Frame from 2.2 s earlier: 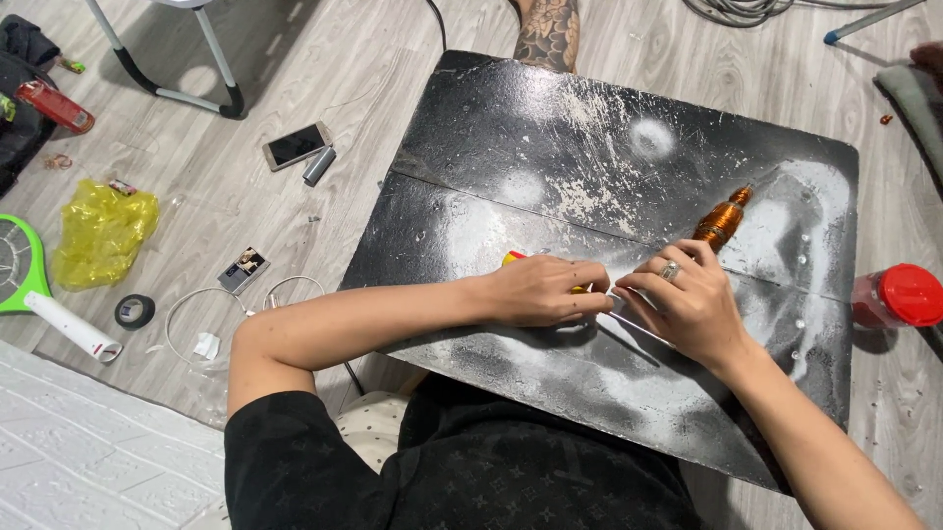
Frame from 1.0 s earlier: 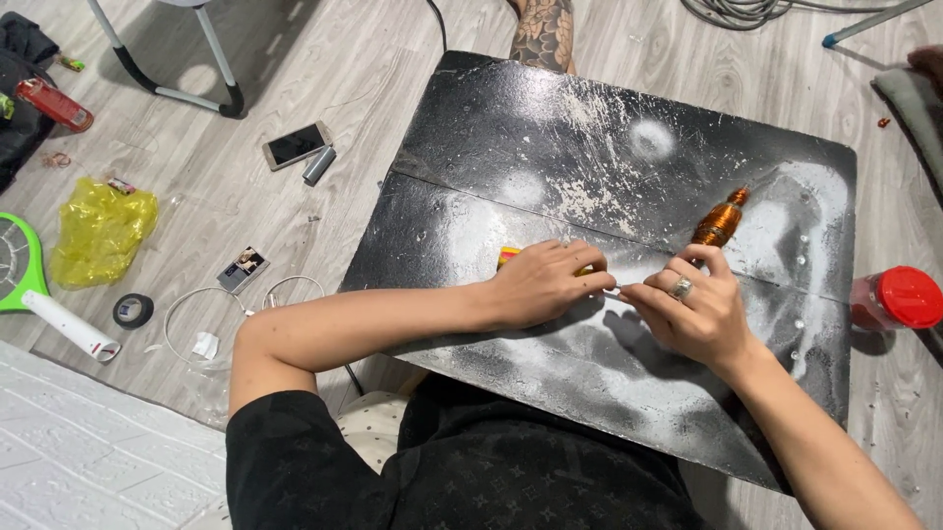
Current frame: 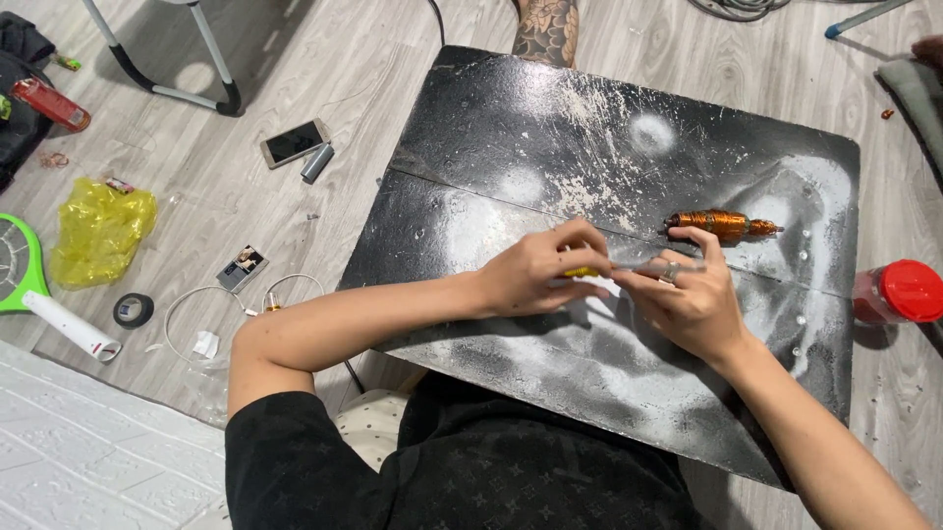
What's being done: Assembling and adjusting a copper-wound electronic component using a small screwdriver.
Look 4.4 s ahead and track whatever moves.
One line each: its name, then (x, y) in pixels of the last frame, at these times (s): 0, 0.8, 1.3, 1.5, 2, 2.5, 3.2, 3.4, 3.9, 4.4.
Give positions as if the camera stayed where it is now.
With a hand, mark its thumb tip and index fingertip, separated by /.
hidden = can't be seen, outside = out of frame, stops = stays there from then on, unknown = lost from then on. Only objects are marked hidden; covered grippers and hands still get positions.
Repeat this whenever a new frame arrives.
yellow and red screwdriver: (592, 271) (595, 299) (597, 255) (596, 235) (595, 295) (593, 299) (588, 300) (584, 298) (586, 274) (590, 265)
copper-colored cylindrical component: (718, 225) (718, 221) (700, 237) (692, 250) (684, 248) stops
left hand: (601, 279)/(607, 273) (596, 309)/(623, 260) (588, 269)/(592, 257) (585, 243)/(588, 245) (598, 293)/(605, 292) (597, 311)/(618, 275) (583, 311)/(607, 283) (583, 309)/(603, 290) (583, 279)/(588, 276) (591, 276)/(593, 281)
right hand: (627, 273)/(621, 275) (641, 266)/(645, 269) (628, 285)/(633, 288) (635, 278)/(627, 272) (620, 280)/(615, 275) (637, 267)/(632, 269) (632, 275)/(636, 274) (629, 283)/(631, 282) (616, 291)/(620, 292) (623, 287)/(619, 287)

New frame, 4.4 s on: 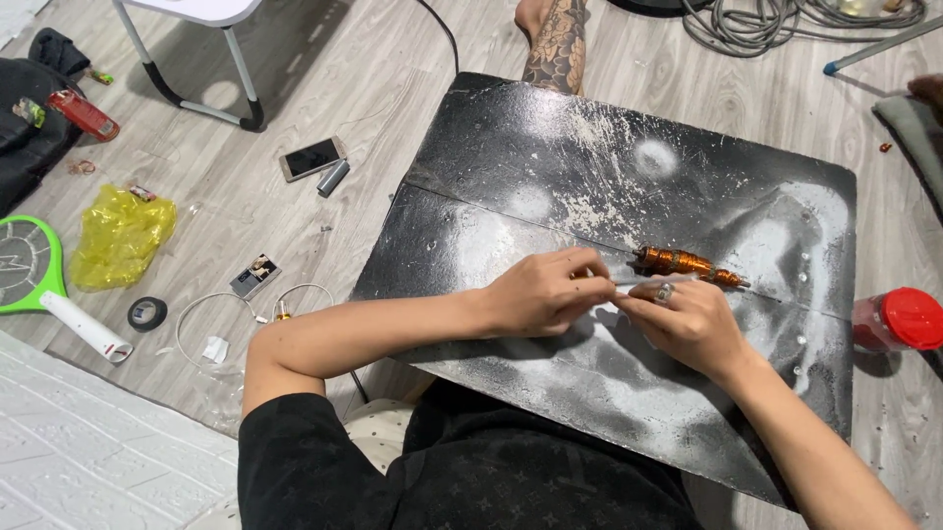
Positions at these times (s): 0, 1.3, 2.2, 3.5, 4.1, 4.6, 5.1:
yellow and red screwdriver: (598, 280) (598, 310) (595, 305) (601, 308) (600, 305) (596, 312) (606, 311)
copper-colored cylindrical component: (687, 265) (687, 265) (687, 265) (652, 264) (651, 268) (645, 269) (641, 273)
left hand: (599, 290)/(602, 296) (604, 322)/(612, 298) (610, 313)/(608, 304) (615, 321)/(611, 310) (618, 307)/(612, 301) (605, 315)/(607, 308) (613, 321)/(628, 323)
right hand: (630, 302)/(627, 302) (632, 295)/(630, 290) (627, 293)/(629, 290) (642, 280)/(643, 279) (639, 285)/(640, 283) (633, 283)/(632, 281) (635, 273)/(629, 277)

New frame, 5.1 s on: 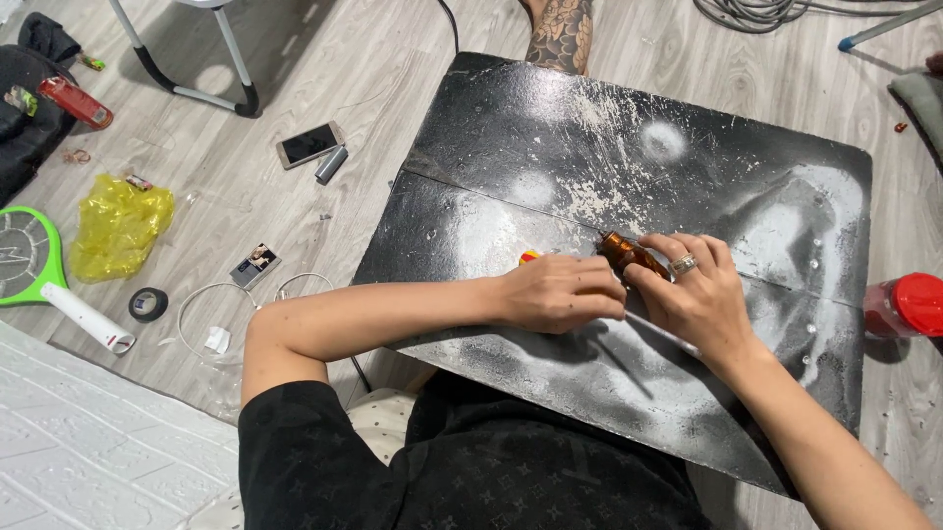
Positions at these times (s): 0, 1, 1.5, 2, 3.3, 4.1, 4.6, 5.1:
yellow and red screwdriver: (607, 302) (610, 301) (604, 305) (593, 306) (563, 270) (600, 312) (591, 308) (581, 286)
copper-colored cylindrical component: (642, 262) (633, 254) (642, 256) (645, 242) (644, 270) (635, 274) (642, 289) (637, 291)
left hand: (614, 311)/(629, 313) (616, 301)/(620, 296) (612, 306)/(621, 306) (603, 308)/(605, 296) (591, 264)/(595, 268) (606, 332)/(634, 260) (596, 329)/(603, 309) (589, 300)/(590, 292)
right hand: (637, 262)/(631, 266) (639, 282)/(620, 274) (623, 295)/(614, 289) (634, 268)/(633, 269) (631, 292)/(619, 291) (635, 289)/(637, 287) (624, 299)/(653, 303) (632, 300)/(639, 299)

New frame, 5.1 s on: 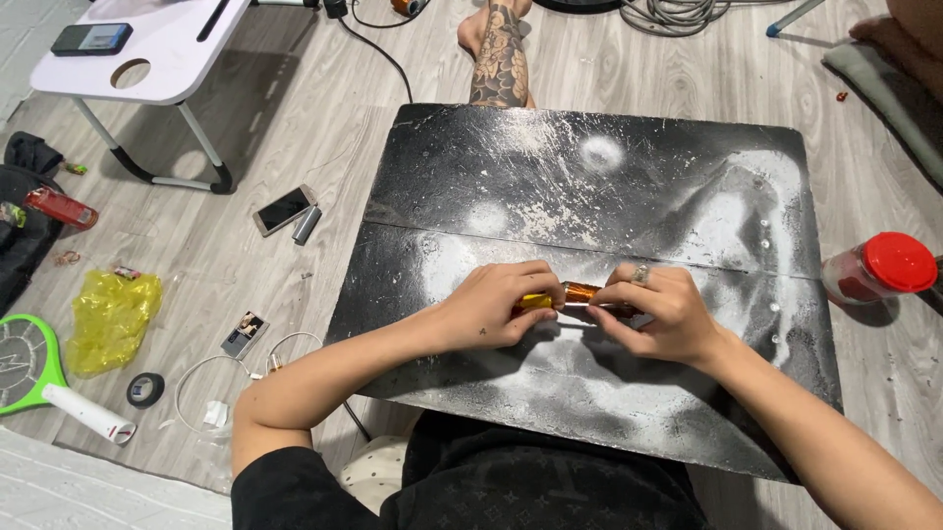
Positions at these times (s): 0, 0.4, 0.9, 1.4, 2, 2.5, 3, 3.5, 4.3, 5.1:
yellow and red screwdriver: (542, 302) (538, 272) (542, 296) (560, 336) (555, 346) (529, 314) (519, 270) (559, 354) (538, 296) (518, 254)
copper-colored cylindrical component: (592, 297) (583, 316) (582, 309) (580, 308) (588, 309) (594, 332) (624, 358) (615, 358) (618, 346) (623, 356)
left hand: (552, 313)/(552, 306) (544, 278)/(545, 280) (556, 304)/(562, 295) (566, 351)/(577, 294) (559, 363)/(570, 338) (537, 328)/(537, 313) (542, 274)/(549, 270) (566, 352)/(583, 314) (544, 311)/(550, 303) (532, 253)/(539, 257)
right hand: (594, 307)/(600, 305) (595, 302)/(590, 300) (595, 305)/(588, 309) (588, 295)/(589, 295) (581, 304)/(611, 306) (597, 292)/(608, 296) (596, 292)/(589, 292) (593, 289)/(592, 288) (590, 276)/(591, 276) (593, 292)/(577, 288)

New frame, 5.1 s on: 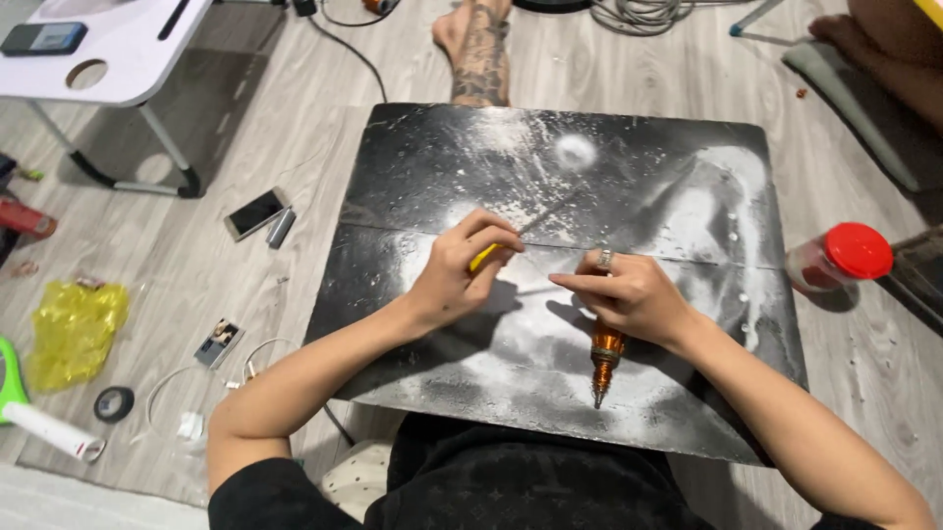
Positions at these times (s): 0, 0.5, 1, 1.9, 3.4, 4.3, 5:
yellow and red screwdriver: (501, 247) (517, 272) (522, 276) (544, 315) (523, 256) (549, 320) (554, 306)
copper-colored cylindrical component: (606, 346) (610, 346) (610, 349) (610, 349) (638, 357) stops
left hand: (514, 246)/(521, 250) (534, 281)/(535, 278) (541, 280)/(548, 277) (550, 322)/(559, 286) (532, 263)/(535, 263) (554, 329)/(558, 319) (556, 306)/(553, 296)
right hand: (575, 284)/(560, 280) (579, 289)/(567, 291) (586, 287)/(571, 286) (587, 278)/(581, 272) (581, 304)/(562, 293) (578, 287)/(571, 279) (584, 288)/(584, 284)

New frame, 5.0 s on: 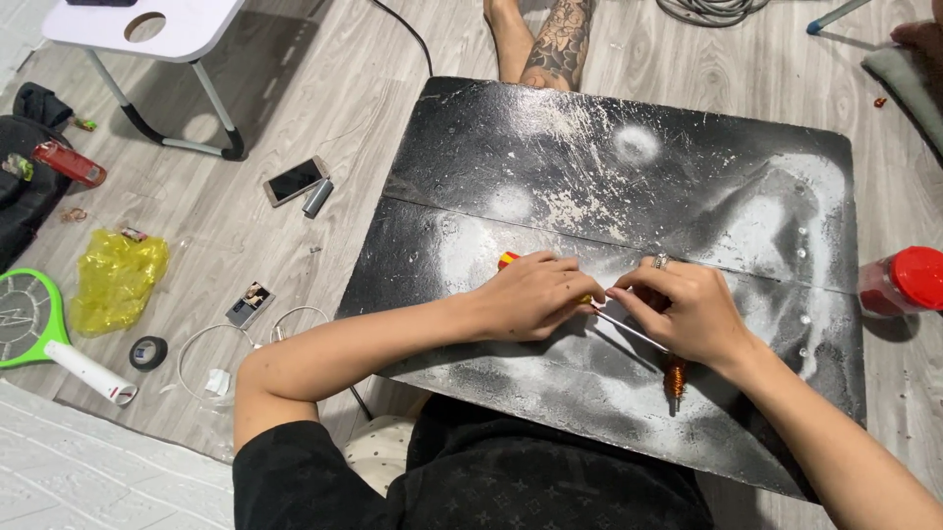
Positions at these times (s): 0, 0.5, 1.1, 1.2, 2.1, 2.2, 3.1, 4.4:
yellow and red screwdriver: (588, 305) (586, 295) (591, 304) (587, 309) (601, 319) (601, 319) (591, 307) (582, 304)
left hand: (590, 306)/(588, 295) (591, 300)/(585, 288) (592, 310)/(595, 294) (590, 331)/(591, 298) (593, 324)/(605, 299) (598, 322)/(609, 298) (594, 316)/(597, 296) (597, 319)/(591, 303)
right hand: (620, 289)/(620, 286) (622, 297)/(626, 290) (616, 303)/(616, 296) (611, 309)/(610, 304) (618, 327)/(608, 321) (617, 328)/(608, 327) (621, 301)/(617, 296) (602, 303)/(604, 295)

